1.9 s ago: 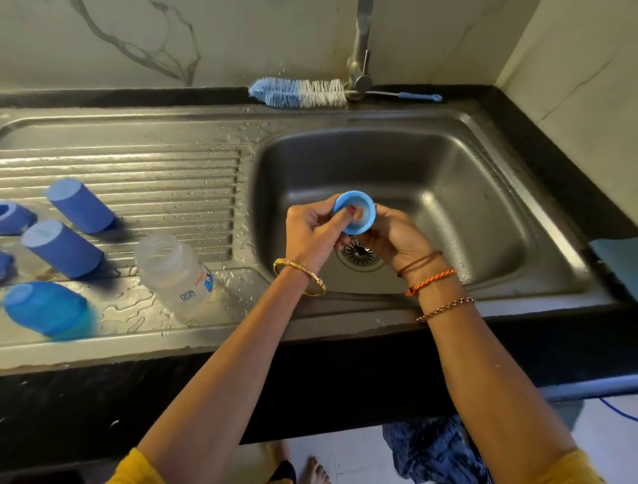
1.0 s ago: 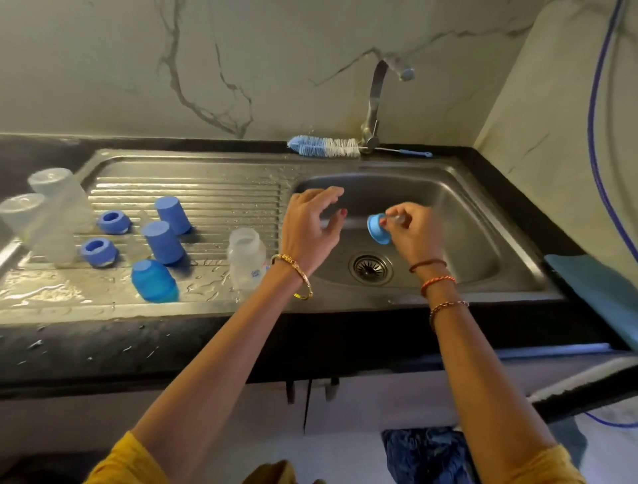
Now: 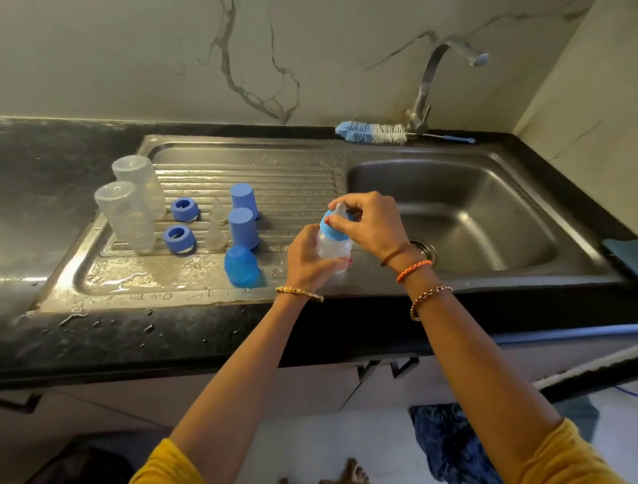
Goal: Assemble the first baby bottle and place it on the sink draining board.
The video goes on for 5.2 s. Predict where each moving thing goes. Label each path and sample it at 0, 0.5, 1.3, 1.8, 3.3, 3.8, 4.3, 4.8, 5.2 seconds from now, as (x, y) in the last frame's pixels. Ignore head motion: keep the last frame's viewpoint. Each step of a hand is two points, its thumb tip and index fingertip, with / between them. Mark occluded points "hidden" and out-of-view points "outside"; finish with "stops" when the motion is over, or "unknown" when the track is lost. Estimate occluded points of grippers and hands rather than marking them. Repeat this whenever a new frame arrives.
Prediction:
light blue collar with nipple: (335, 223) (334, 225) (337, 221) (337, 222) (337, 222) (337, 223) (338, 219) (338, 222) (364, 205)
small clear printed baby bottle: (334, 250) (335, 251) (334, 249) (334, 249) (334, 251) (334, 250) (332, 246) (333, 250) (350, 238)
left hand: (356, 257)/(332, 233) (350, 261)/(326, 230) (351, 263)/(325, 235) (351, 262)/(325, 235) (351, 262)/(324, 238) (351, 263)/(323, 240) (353, 261)/(326, 239) (351, 263)/(325, 239) (368, 255)/(349, 227)
right hand: (325, 214)/(328, 204) (320, 214)/(336, 212) (329, 236)/(331, 204) (332, 242)/(335, 201) (321, 235)/(335, 210) (330, 243)/(326, 209) (313, 221)/(343, 215) (309, 235)/(330, 221) (336, 220)/(347, 199)

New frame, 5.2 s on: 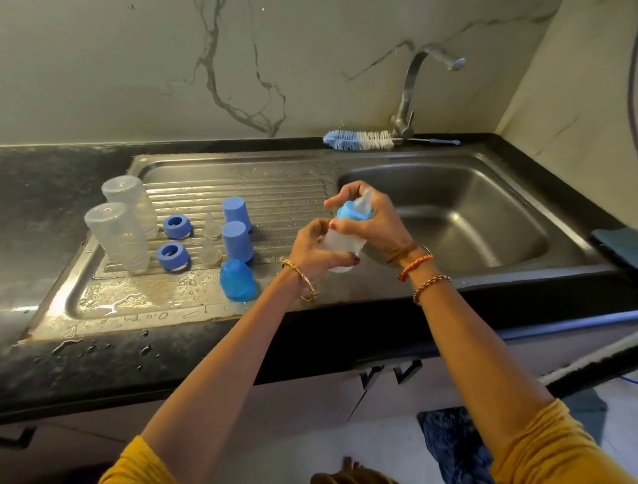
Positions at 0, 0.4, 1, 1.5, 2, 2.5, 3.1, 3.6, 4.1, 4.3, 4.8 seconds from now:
light blue collar with nipple: (356, 211) (382, 197) (406, 178) (393, 194) (388, 203) (351, 213) (322, 238) (324, 241) (188, 210) (186, 232) (297, 220)
small clear printed baby bottle: (344, 244) (368, 231) (394, 218) (387, 229) (379, 239) (349, 245) (324, 266) (325, 268) (200, 242) (196, 263) (300, 249)
translucent blue dome cap: (237, 280) (237, 280) (237, 280) (237, 280) (237, 280) (237, 280) (237, 280) (237, 280) (237, 280) (239, 281) (354, 254)
left hand: (363, 260)/(342, 234) (398, 245)/(371, 225) (413, 253)/(406, 226) (409, 258)/(398, 230) (407, 261)/(386, 245) (373, 268)/(361, 244) (343, 277)/(318, 244) (343, 278)/(317, 247) (235, 242)/(201, 225) (230, 262)/(199, 247) (326, 255)/(299, 238)
right hand: (328, 226)/(338, 206) (353, 200)/(363, 199) (371, 182)/(369, 164) (364, 210)/(361, 164) (357, 210)/(355, 185) (357, 217)/(343, 191) (316, 250)/(319, 216) (328, 234)/(326, 220) (261, 268)/(263, 253) (220, 282)/(241, 253) (347, 255)/(358, 236)

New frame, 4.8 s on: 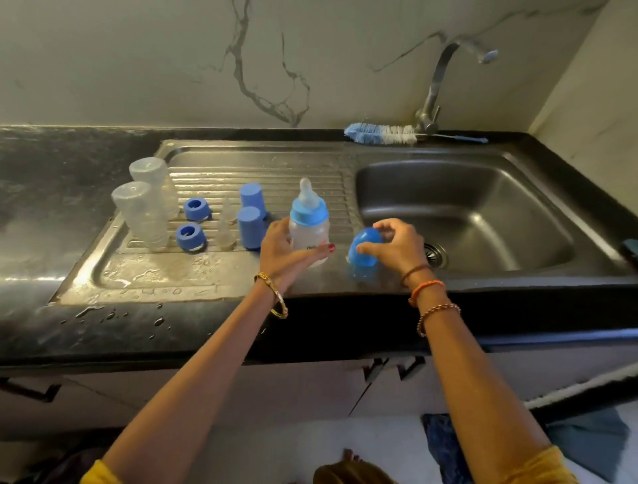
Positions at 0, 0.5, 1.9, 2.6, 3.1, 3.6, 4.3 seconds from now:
light blue collar with nipple: (309, 209) (373, 199) hidden hidden hidden hidden hidden
small clear printed baby bottle: (310, 237) (363, 225) (367, 219) (365, 215) (378, 204) (383, 208) (389, 201)
translucent blue dome cap: (365, 247) (440, 225) (414, 212) (402, 199) (419, 178) (417, 182) (392, 154)
left hand: (336, 246)/(310, 227) (391, 235)/(368, 215) (377, 243)/(375, 199) (383, 227)/(370, 189) (398, 228)/(384, 199) (403, 224)/(381, 194) (412, 180)/(392, 182)
right hand: (357, 247)/(369, 230) (434, 220)/(443, 219) (403, 226)/(413, 190) (382, 177)/(405, 193) (397, 179)/(411, 176) (393, 170)/(399, 184) (407, 198)/(397, 195)

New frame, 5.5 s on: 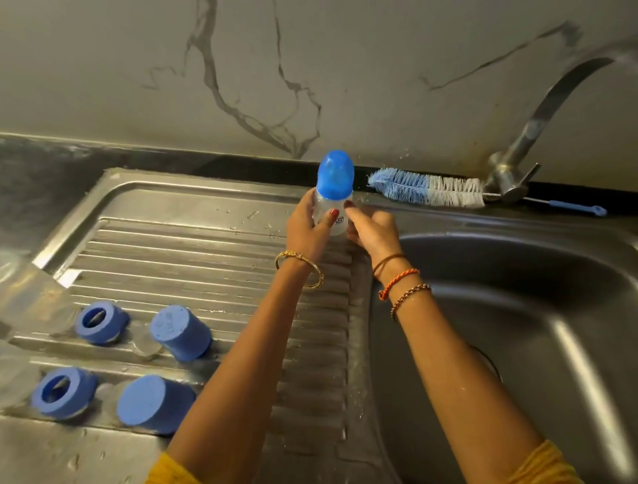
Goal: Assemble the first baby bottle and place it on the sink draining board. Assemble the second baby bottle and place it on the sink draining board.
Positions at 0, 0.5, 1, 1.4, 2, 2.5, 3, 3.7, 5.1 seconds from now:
tall clear baby bottle: (15, 384) (15, 384) (15, 384) (15, 384) outside outside (397, 452) outside outside
periwinkle blue screw ring: (64, 392) (64, 392) (64, 392) (64, 392) (64, 392) (64, 392) (64, 392) (64, 392) (68, 369)
left hand: (332, 208)/(322, 189) (327, 208)/(307, 188) (269, 348)/(271, 331) outside outside outside outside outside outside/(9, 471)
right hand: (342, 203)/(344, 218) (363, 210)/(364, 210) (317, 365)/(327, 385) (142, 442)/(160, 397) outside outside outside/(444, 467) outside (43, 392)/(41, 359)

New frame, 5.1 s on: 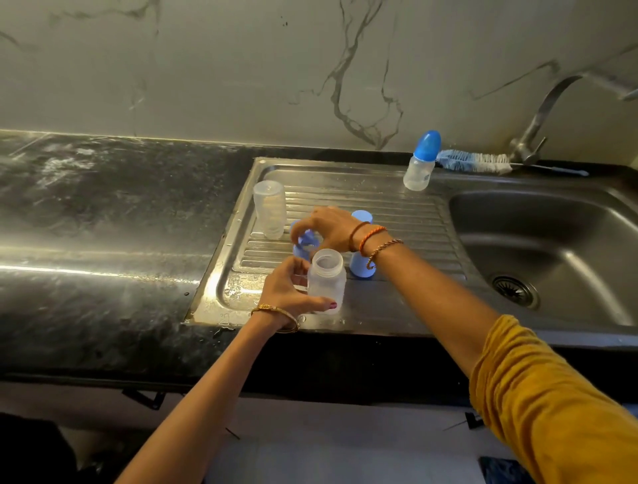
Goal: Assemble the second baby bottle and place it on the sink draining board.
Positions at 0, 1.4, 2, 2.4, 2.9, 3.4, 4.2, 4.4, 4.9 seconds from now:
periwinkle blue screw ring: (307, 244) (423, 295) (398, 300) (405, 292) (438, 279) (469, 269) (504, 254) (516, 255) (509, 251)
clear silicone nipple: (335, 261) (335, 261) (377, 216) (421, 171) (511, 277) (493, 281) (504, 255) (516, 256) (509, 253)
left hand: (340, 305)/(316, 271) (419, 285)/(427, 292) (391, 290)/(401, 298) (395, 281)/(406, 288) (438, 272)/(445, 268) (477, 254)/(472, 263) (506, 247)/(517, 247) (518, 246)/(537, 244) (509, 246)/(523, 240)
right hand: (303, 250)/(293, 237) (436, 285)/(432, 243) (321, 255)/(319, 249) (435, 159)/(427, 157) (520, 283)/(520, 272) (502, 285)/(502, 267) (519, 256)/(530, 234) (530, 254)/(524, 246) (516, 247)/(509, 236)

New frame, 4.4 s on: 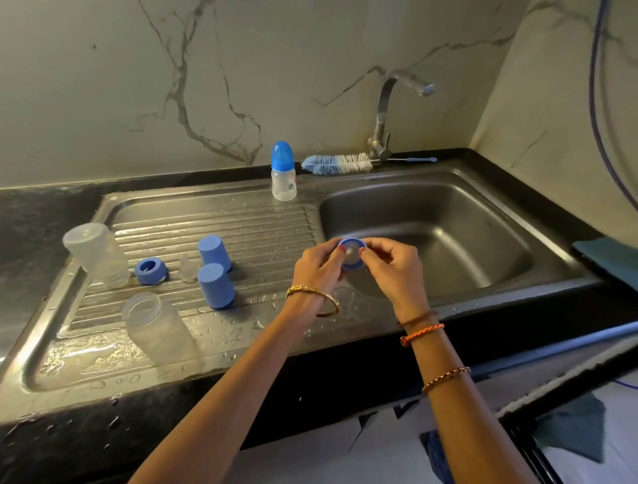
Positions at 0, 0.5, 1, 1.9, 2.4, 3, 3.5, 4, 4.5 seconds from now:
periwinkle blue screw ring: (351, 252) (349, 248) (348, 252) (339, 254) (342, 259) (336, 259) (331, 259) (253, 273) (148, 292)
clear silicone nipple: (351, 253) (349, 250) (347, 253) (338, 257) (342, 261) (337, 259) (336, 262) (268, 263) (149, 277)
left hand: (345, 244)/(359, 240) (342, 245)/(353, 237) (343, 250)/(346, 244) (334, 255)/(336, 245) (340, 259)/(340, 256) (335, 260)/(338, 248) (330, 257)/(324, 241) (182, 271)/(168, 250) (187, 338)/(165, 301)
right hand: (361, 249)/(357, 242) (353, 244)/(349, 234) (355, 242)/(350, 239) (356, 266)/(341, 255) (336, 266)/(335, 254) (331, 264)/(333, 258) (343, 250)/(328, 253) (248, 273)/(256, 253) (135, 303)/(144, 273)

